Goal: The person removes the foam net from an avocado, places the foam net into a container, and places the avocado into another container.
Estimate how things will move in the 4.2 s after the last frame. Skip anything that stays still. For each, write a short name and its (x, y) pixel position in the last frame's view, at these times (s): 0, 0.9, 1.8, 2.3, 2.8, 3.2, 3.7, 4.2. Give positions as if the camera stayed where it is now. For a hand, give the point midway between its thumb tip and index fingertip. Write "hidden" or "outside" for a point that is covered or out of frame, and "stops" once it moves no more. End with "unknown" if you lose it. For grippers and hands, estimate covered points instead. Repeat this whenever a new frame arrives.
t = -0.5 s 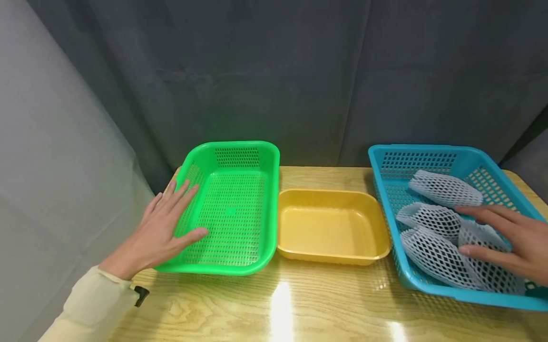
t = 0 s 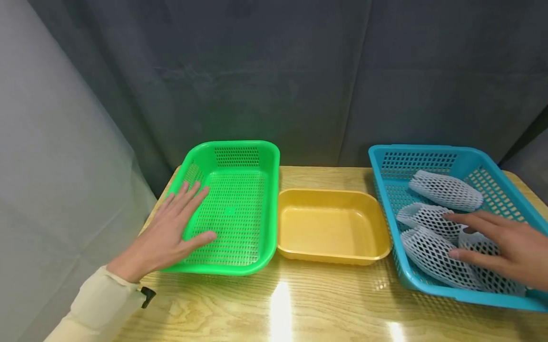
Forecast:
left hand: (222, 210) (246, 216) (302, 219) (334, 230) (365, 238) (389, 240) (407, 237) (414, 233)
right hand: (448, 235) (426, 243) (421, 249) (424, 253) stops

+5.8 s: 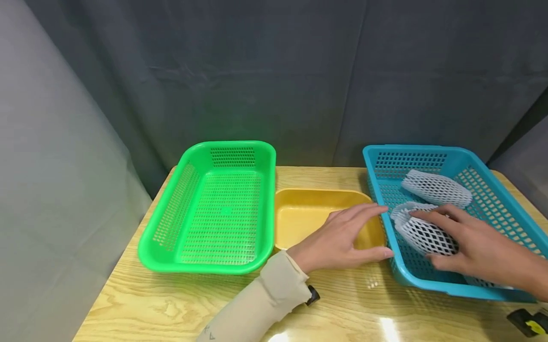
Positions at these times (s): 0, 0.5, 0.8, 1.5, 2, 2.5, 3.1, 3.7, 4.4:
dark green avocado: (431, 237) (423, 226) (419, 227) (396, 234) (374, 254) (359, 267) (348, 283) (334, 287) (330, 292)
white foam net: (427, 236) (419, 224) (415, 225) (391, 232) (370, 253) (355, 266) (345, 283) (331, 287) (328, 292)
left hand: (394, 227) (382, 227) (378, 231) (363, 238) (344, 244) (333, 254) (328, 265) (321, 268) (320, 275)
right hand: (422, 234) (417, 222) (412, 225) (386, 232) (364, 251) (352, 263) (345, 276) (331, 279) (329, 286)

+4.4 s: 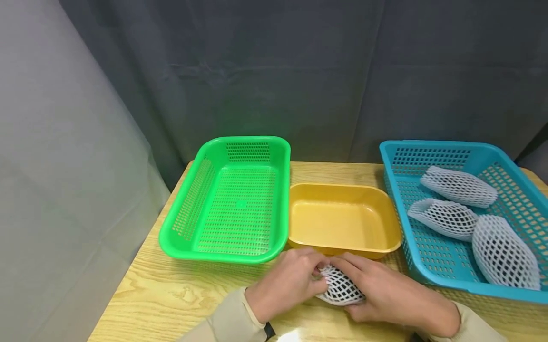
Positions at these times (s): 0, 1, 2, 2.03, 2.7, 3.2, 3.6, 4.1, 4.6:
left hand: (332, 269) (333, 266) (337, 278) (338, 279) (343, 279) (342, 278) (342, 277) (343, 280) (341, 282)

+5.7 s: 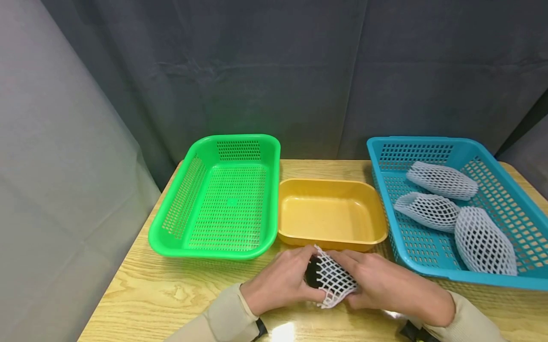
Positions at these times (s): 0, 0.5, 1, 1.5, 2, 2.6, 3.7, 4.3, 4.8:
white foam net: (337, 278) (337, 277) (337, 275) (337, 275) (335, 277) (335, 278) (340, 275) (342, 274) (348, 274)
right hand: (341, 273) (342, 271) (343, 269) (343, 269) (331, 270) (333, 269) (344, 269) (353, 264) (363, 267)

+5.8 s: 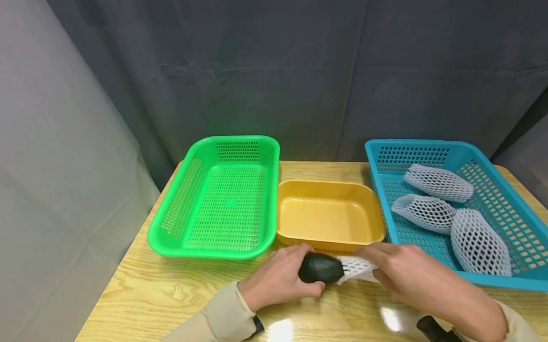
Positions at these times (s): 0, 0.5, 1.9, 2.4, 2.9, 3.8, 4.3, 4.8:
white foam net: (359, 269) (363, 267) (346, 256) (347, 245) (340, 233) (316, 213) (308, 205) (304, 196)
right hand: (371, 259) (374, 257) (364, 249) (364, 243) (356, 229) (333, 212) (325, 204) (322, 195)

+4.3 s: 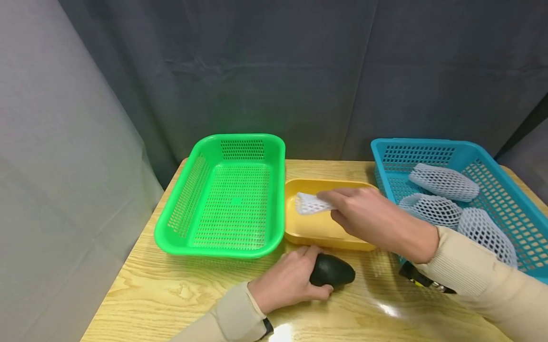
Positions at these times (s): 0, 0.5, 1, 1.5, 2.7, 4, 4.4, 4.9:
white foam net: (317, 204) (312, 195) (310, 194) (301, 195) (299, 193) (299, 201) (298, 203) (295, 205)
right hand: (333, 203) (330, 194) (327, 196) (320, 196) (314, 192) (315, 203) (312, 211) (305, 210)

